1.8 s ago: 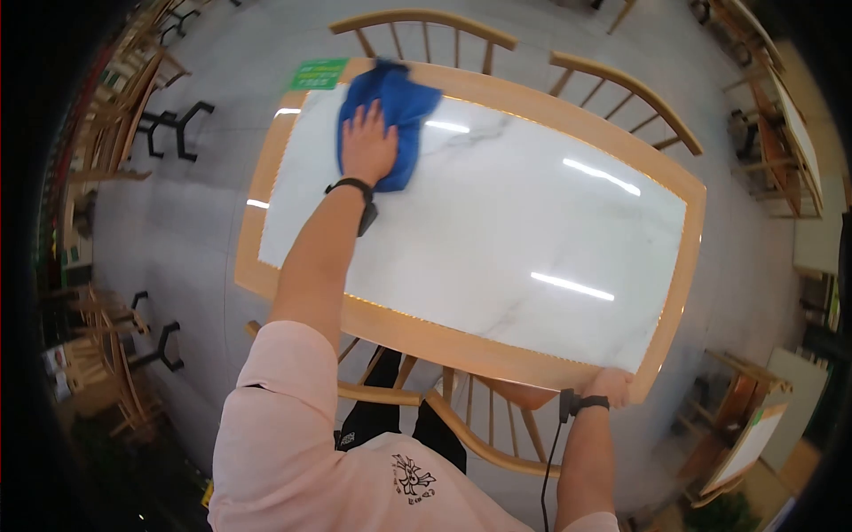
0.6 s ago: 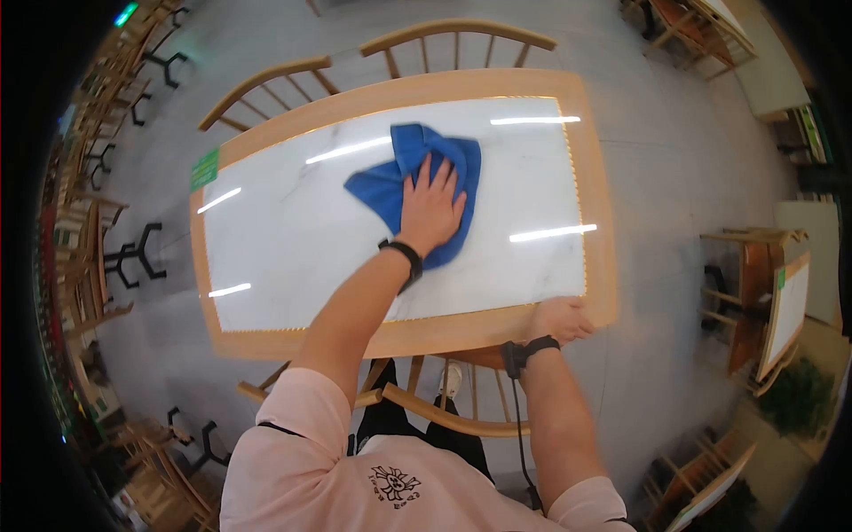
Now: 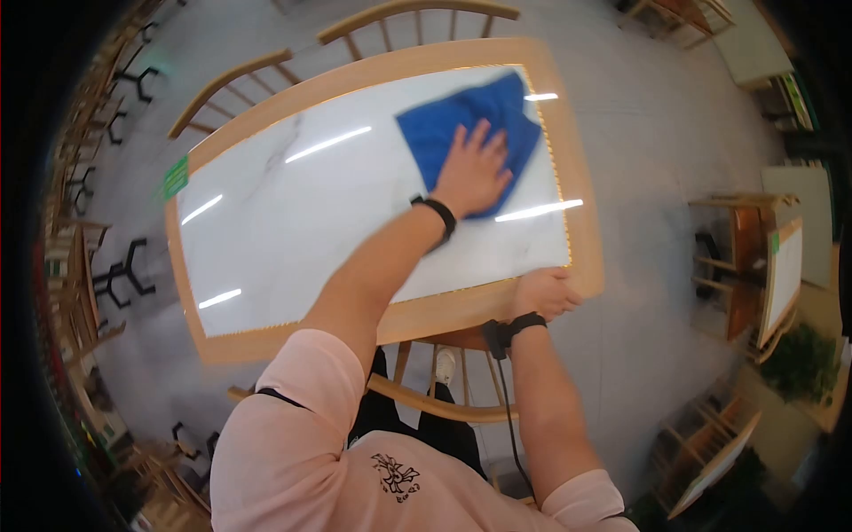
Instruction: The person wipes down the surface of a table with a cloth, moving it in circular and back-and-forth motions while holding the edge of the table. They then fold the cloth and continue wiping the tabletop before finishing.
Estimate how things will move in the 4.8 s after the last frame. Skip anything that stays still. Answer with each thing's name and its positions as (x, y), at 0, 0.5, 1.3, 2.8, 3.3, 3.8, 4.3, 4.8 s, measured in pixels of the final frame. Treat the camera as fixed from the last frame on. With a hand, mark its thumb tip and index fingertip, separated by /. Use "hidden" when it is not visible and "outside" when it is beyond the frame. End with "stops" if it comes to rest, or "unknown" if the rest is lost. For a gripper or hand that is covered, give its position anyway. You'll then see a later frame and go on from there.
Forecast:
blue cleaning cloth: (469, 140) (340, 286) (201, 296) (498, 510) (608, 475) (662, 457) (739, 336) (794, 214)
left hand: (506, 173)/(500, 146) (350, 310)/(343, 280) (207, 295)/(193, 289) (507, 522)/(519, 498) (620, 481)/(620, 459) (676, 442)/(668, 425) (739, 313)/(741, 308) (801, 230)/(794, 212)
right hand: (566, 271)/(574, 299) (568, 271)/(575, 299) (575, 270)/(577, 296) (532, 508)/(522, 490) (617, 477)/(622, 457) (691, 454)/(701, 440) (745, 366)/(747, 355) (798, 225)/(792, 209)

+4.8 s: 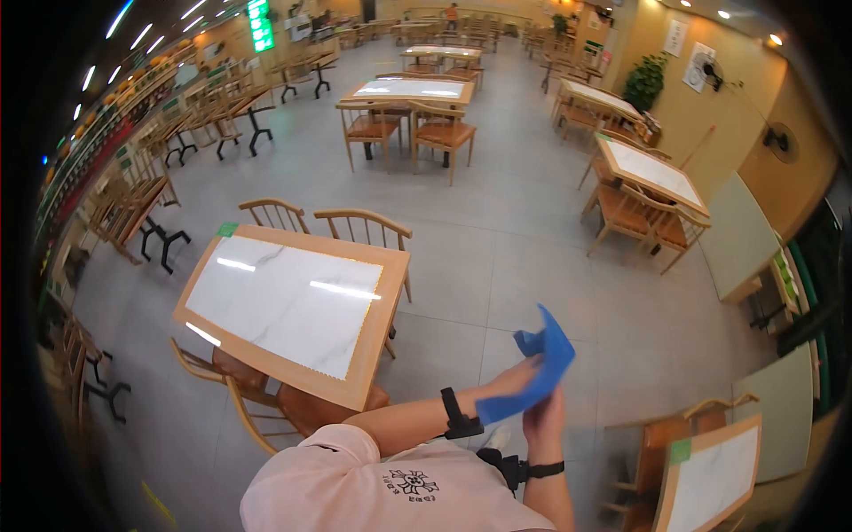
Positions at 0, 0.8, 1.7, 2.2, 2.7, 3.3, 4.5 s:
blue cleaning cloth: (541, 364) (557, 291) (540, 176) (493, 120) (474, 103) (454, 92) (444, 96)
left hand: (545, 377)/(549, 365) (570, 261)/(555, 254) (469, 187)/(460, 187) (415, 182)/(403, 189) (388, 234)/(386, 237) (362, 135)/(361, 142) (359, 108)/(354, 114)
right hand: (551, 376)/(548, 364) (534, 276)/(528, 268) (524, 178)/(527, 171) (479, 120)/(480, 118) (466, 104)/(468, 102) (451, 90)/(454, 90) (436, 99)/(442, 97)

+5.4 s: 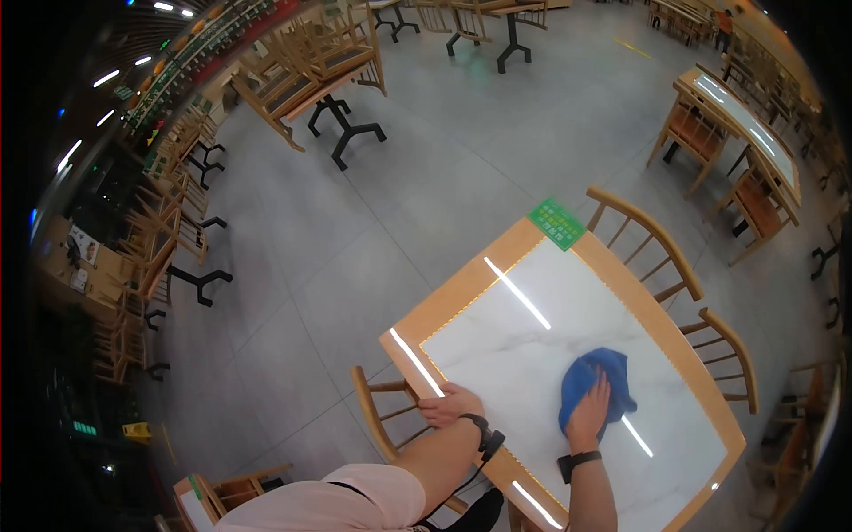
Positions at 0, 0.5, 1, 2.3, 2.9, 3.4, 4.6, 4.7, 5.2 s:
blue cleaning cloth: (596, 388) (702, 425) (694, 464) (649, 369) (680, 500) (620, 386) (703, 435) (704, 467) (652, 513)
left hand: (430, 395)/(425, 415) (428, 374)/(416, 389) (442, 383)/(427, 402) (434, 383)/(427, 403) (438, 383)/(424, 400) (444, 390)/(430, 408) (446, 381)/(433, 398) (448, 382)/(435, 399) (440, 385)/(423, 401)
right hand: (585, 395)/(592, 374) (696, 428)/(707, 419) (683, 461)/(694, 459) (642, 381)/(651, 363) (669, 505)/(681, 499) (595, 396)/(606, 386) (691, 444)/(708, 433) (691, 473)/(708, 465) (637, 510)/(654, 506)

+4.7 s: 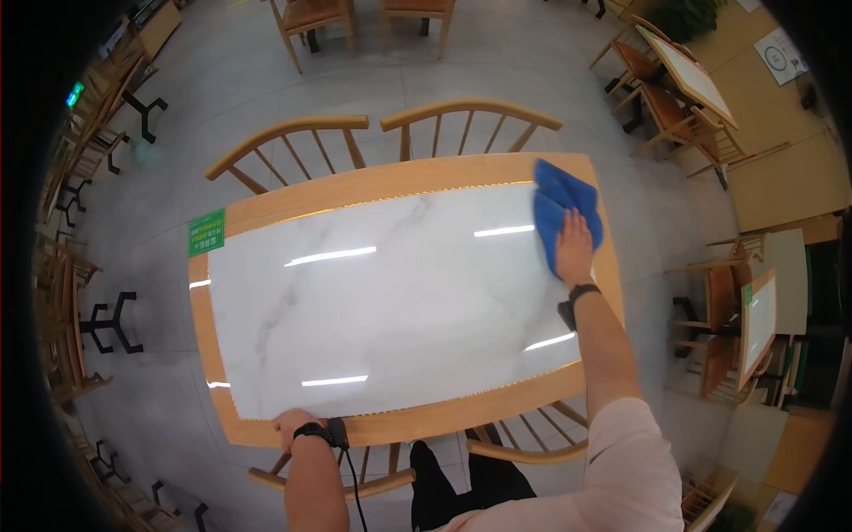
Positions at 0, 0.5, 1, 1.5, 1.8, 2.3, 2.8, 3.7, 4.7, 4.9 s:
blue cleaning cloth: (566, 215) (570, 301) (269, 266) (219, 347) (273, 326) (582, 286) (481, 322) (281, 368) (587, 344) (487, 373)
left hand: (274, 422)/(294, 437) (285, 424)/(295, 445) (292, 424)/(298, 446) (282, 424)/(288, 448) (282, 424)/(289, 447) (284, 431)/(296, 447) (261, 438)/(276, 436) (289, 428)/(282, 433) (270, 425)/(275, 430) (256, 437)/(269, 439)
right hand: (560, 233)/(569, 210) (551, 315)/(564, 294) (271, 295)/(263, 272) (239, 377)/(222, 365) (305, 351)/(276, 331) (570, 306)/(578, 279) (466, 343)/(468, 315) (293, 392)/(276, 367) (564, 355)/(579, 339) (473, 392)/(483, 369)

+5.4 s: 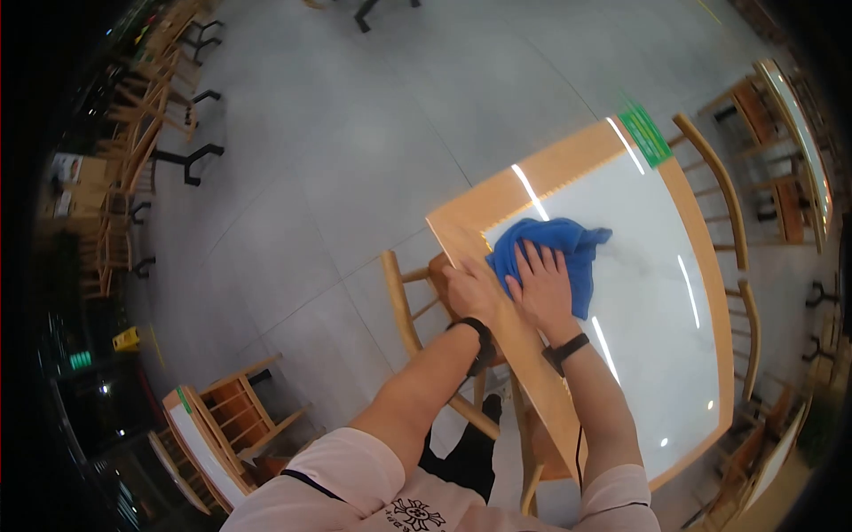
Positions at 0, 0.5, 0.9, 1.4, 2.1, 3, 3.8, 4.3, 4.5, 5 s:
blue cleaning cloth: (549, 262) (507, 226) (564, 368) (515, 288) (559, 332) (660, 467) (611, 161) (710, 268) (721, 353) (700, 439)
left hand: (464, 254)/(452, 263) (467, 251)/(455, 257) (438, 275)/(443, 264) (395, 349)/(401, 331) (455, 296)/(448, 282) (492, 268)/(453, 269) (487, 270)/(453, 269) (475, 259)/(451, 268) (471, 256)/(446, 266) (479, 262)/(449, 265)
right hand: (511, 277)/(520, 245) (492, 274)/(486, 247) (540, 413)/(546, 387) (490, 292)/(495, 261) (541, 362)/(550, 337) (661, 461)/(671, 461) (583, 158)/(592, 135) (703, 272)/(718, 261) (720, 353)/(733, 346) (690, 438)/(697, 439)

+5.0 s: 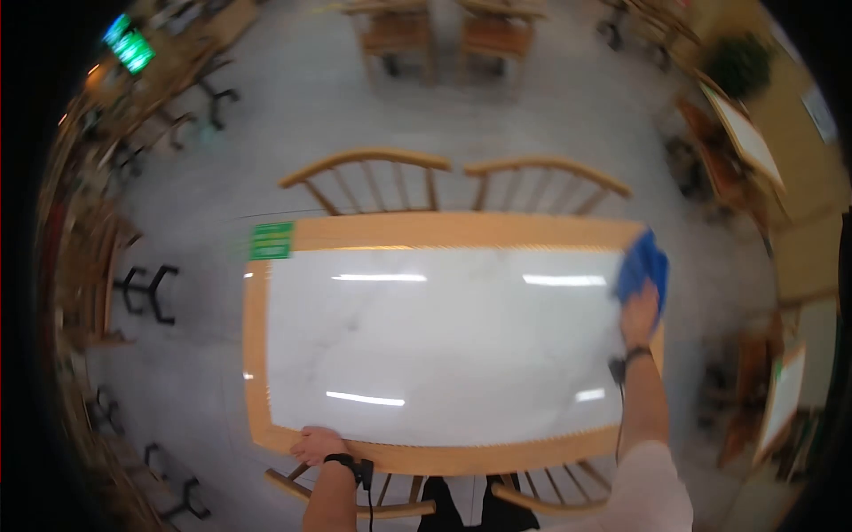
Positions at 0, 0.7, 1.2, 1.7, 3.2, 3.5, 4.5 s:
blue cleaning cloth: (643, 279) (325, 301) (287, 355) (588, 333) (339, 372) (506, 376) hidden
left hand: (300, 433)/(294, 450) (312, 434)/(293, 454) (308, 431)/(295, 450) (302, 431)/(298, 451) (306, 432)/(293, 452) (303, 432)/(291, 451) (343, 467)/(347, 462)
right hand: (633, 295)/(642, 283) (311, 331)/(315, 310) (309, 386)/(292, 370) (582, 357)/(590, 332) (363, 411)/(343, 393) (509, 416)/(504, 391) (609, 529)/(604, 524)

